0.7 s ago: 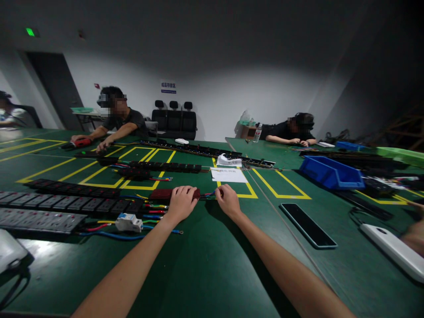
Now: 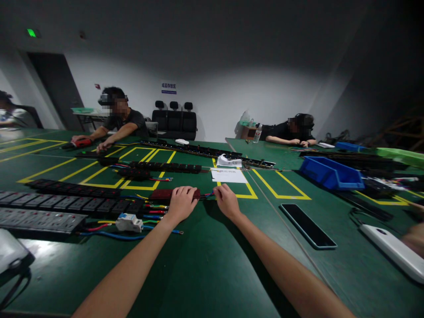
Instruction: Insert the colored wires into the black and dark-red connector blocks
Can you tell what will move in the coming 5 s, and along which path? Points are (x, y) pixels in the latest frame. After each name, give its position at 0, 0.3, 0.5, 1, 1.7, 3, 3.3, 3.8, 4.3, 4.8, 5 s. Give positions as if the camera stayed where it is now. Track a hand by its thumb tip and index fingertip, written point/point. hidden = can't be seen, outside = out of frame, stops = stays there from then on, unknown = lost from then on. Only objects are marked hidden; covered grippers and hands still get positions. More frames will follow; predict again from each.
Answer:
right hand: (215, 190)/(213, 192) (215, 189)/(214, 192) (218, 188)/(216, 191) (221, 188)/(221, 197) (222, 187)/(221, 194) (222, 181)/(219, 189) (224, 181)/(222, 188) (223, 183)/(221, 185) (225, 190)/(220, 187) (222, 185)/(220, 188) (220, 185)/(219, 189)

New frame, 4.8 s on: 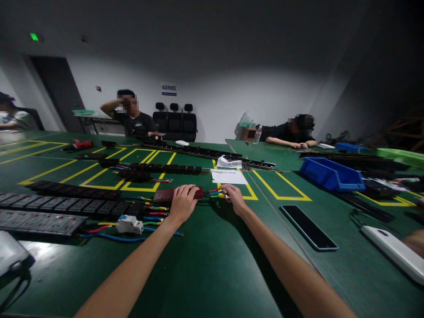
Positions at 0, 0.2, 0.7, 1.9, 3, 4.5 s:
right hand: (222, 187)/(220, 189) (220, 186)/(220, 190) (220, 185)/(220, 193) (216, 191)/(220, 202) (217, 186)/(214, 194) (222, 183)/(220, 189)

